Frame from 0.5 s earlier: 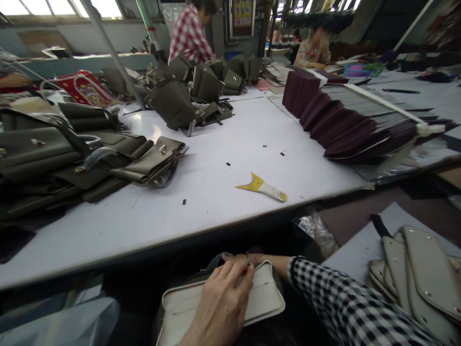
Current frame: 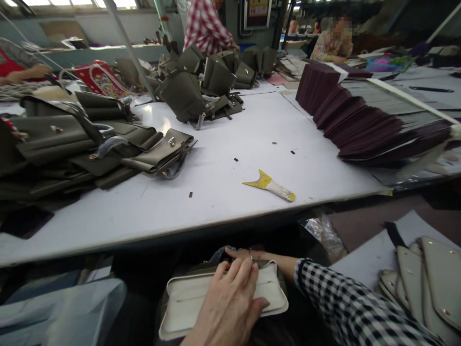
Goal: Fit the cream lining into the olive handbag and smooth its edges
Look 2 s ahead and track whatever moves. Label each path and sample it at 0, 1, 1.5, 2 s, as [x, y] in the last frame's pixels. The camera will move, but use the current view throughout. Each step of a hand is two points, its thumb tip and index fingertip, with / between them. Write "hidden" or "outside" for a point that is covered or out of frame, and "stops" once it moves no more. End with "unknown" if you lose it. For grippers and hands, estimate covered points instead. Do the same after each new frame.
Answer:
olive handbag with cream lining: [216, 300] [212, 297] [211, 302] [226, 303]
left hand: [266, 301]/[261, 267] [182, 269]/[192, 270] unknown

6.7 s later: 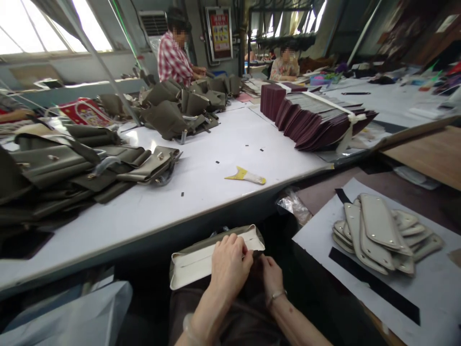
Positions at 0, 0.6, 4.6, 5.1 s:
olive handbag with cream lining: [210, 259] [213, 253] [213, 248] [255, 236]
left hand: [247, 250]/[245, 256] [236, 260]/[237, 265] [273, 225]/[255, 247] [248, 249]/[269, 254]
right hand: [257, 252]/[254, 256] [252, 276]/[245, 257] unknown

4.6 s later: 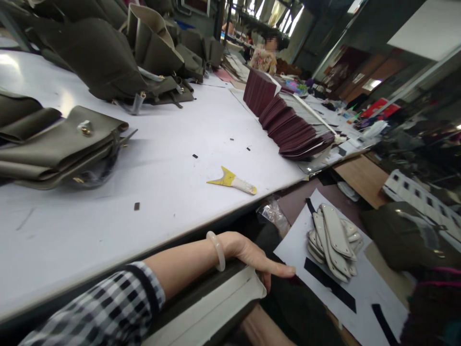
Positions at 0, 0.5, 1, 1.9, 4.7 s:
olive handbag with cream lining: [205, 312] [260, 276] [261, 273] [218, 309] [216, 316]
yellow forked scraper tool: [232, 181] [226, 181] [282, 232] [270, 318] [247, 251]
left hand: [296, 273]/[265, 298] [262, 310]/[274, 295] [263, 295]/[279, 290] [268, 296]/[273, 263] [259, 264]/[253, 270]

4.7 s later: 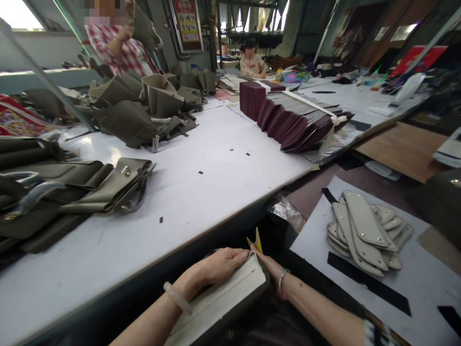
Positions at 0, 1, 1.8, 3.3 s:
olive handbag with cream lining: [222, 302] [223, 307] [230, 294] [234, 294]
yellow forked scraper tool: [257, 250] [250, 246] [262, 245] [268, 255]
left hand: [251, 255]/[254, 264] [249, 257]/[249, 270] [248, 260]/[240, 229] [250, 259]/[258, 244]
right hand: [251, 242]/[241, 263] [258, 244]/[251, 252] [248, 242]/[263, 238] [247, 244]/[260, 246]

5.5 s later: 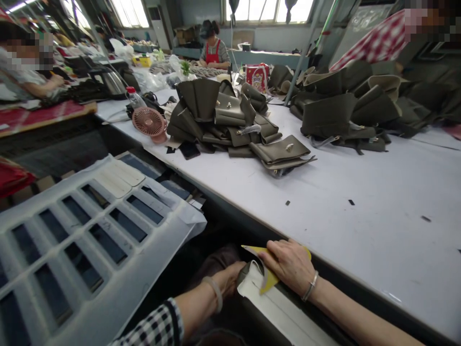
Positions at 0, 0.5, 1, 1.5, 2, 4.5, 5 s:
olive handbag with cream lining: hidden hidden [269, 295] [273, 297] [282, 310] [303, 329] [303, 329]
yellow forked scraper tool: [274, 263] [259, 254] [258, 253] [262, 257] [271, 272] hidden [237, 322]
right hand: [260, 252]/[272, 260] [245, 256]/[257, 250] [244, 258]/[253, 248] [245, 259]/[254, 252] [252, 268]/[262, 268] unknown

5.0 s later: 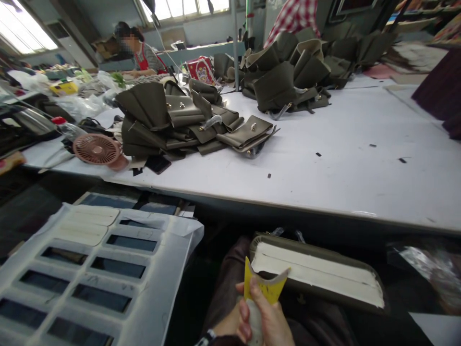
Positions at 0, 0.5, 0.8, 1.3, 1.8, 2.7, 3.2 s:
olive handbag with cream lining: [317, 273] [317, 273] [319, 273] [320, 276] [326, 281] [319, 277] [315, 275]
yellow forked scraper tool: [261, 296] [260, 294] [265, 291] [268, 287] [274, 284] [334, 212] [360, 181]
right hand: [251, 277]/[238, 287] [255, 271]/[238, 281] [258, 269]/[240, 285] [257, 267]/[242, 287] [259, 268]/[250, 300] unknown

